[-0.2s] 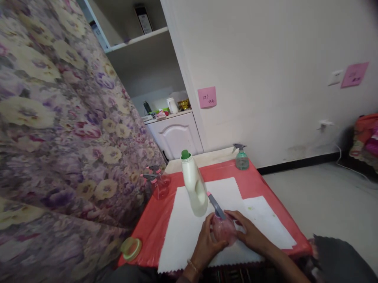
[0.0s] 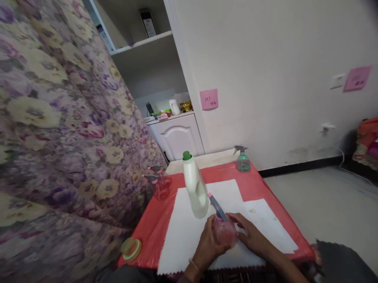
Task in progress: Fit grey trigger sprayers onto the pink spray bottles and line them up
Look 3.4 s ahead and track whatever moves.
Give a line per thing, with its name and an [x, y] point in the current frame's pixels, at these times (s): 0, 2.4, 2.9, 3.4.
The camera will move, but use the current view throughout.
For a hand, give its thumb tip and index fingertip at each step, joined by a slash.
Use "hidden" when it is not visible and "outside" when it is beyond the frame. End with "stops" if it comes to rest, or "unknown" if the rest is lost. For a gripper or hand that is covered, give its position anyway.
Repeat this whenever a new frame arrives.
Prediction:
pink spray bottle with grey trigger: [224, 230] hidden [154, 203] [156, 202]
right hand: [237, 234]/[227, 216] [234, 232]/[229, 224] [233, 231]/[228, 223] [236, 222]/[232, 215]

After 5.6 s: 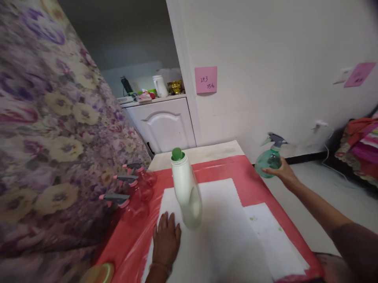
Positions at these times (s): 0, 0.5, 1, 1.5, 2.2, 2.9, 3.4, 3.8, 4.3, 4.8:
green spray bottle with grey trigger: hidden [232, 237] [232, 251] [230, 253] [228, 250] [230, 251] [233, 256] [233, 257] [232, 257] [229, 256]
left hand: [176, 225]/[173, 215] [174, 235]/[174, 224] [223, 268]/[215, 243] [232, 257]/[218, 230] [231, 257]/[219, 226] [228, 239]/[223, 228] [226, 241]/[226, 226] [226, 239]/[226, 225] [228, 239]/[225, 228] [210, 244]/[208, 236]

